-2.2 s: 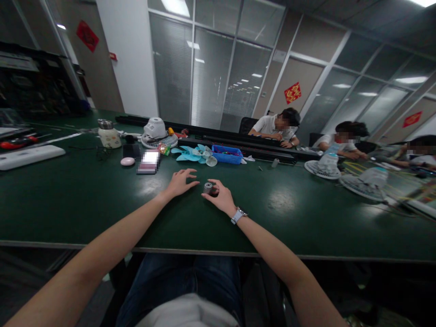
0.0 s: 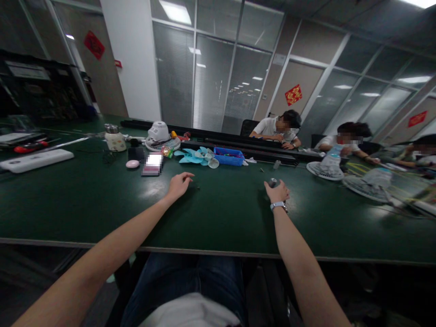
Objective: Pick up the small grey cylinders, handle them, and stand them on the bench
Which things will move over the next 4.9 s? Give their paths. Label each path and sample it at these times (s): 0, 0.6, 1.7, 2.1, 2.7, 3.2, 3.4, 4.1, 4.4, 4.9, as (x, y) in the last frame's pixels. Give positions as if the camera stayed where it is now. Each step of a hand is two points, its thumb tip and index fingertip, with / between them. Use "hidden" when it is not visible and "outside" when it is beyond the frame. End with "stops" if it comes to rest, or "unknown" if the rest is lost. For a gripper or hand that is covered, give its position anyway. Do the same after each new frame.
right hand: (347, 176)/(361, 174) (270, 196)/(271, 184) (352, 175)/(354, 169) (349, 176)/(352, 171) (351, 177)/(352, 170) (350, 177)/(357, 168) (349, 176)/(355, 170) stops

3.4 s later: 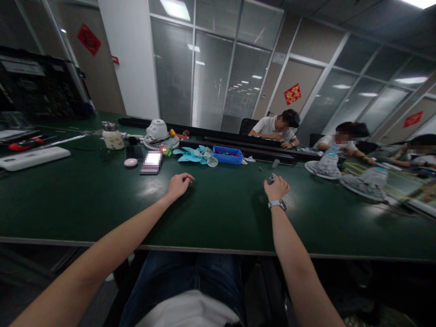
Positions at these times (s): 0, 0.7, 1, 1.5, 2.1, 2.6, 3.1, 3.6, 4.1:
small grey cylinder: (271, 180) (271, 179) (271, 180) (273, 182) (276, 181) (257, 173) (209, 187) stops
left hand: (264, 173)/(270, 173) (264, 173)/(270, 174) (264, 173)/(270, 173) (263, 173)/(270, 173) (264, 173)/(270, 173) (265, 173)/(271, 174) (277, 172)/(279, 166) (288, 183)/(290, 180) (286, 180)/(289, 179)
right hand: (347, 175)/(354, 168) (349, 174)/(351, 169) (349, 175)/(351, 169) (349, 175)/(352, 168) (347, 177)/(361, 170) (332, 172)/(348, 162) (287, 189)/(292, 170) (284, 194)/(286, 177) (285, 194)/(285, 183)

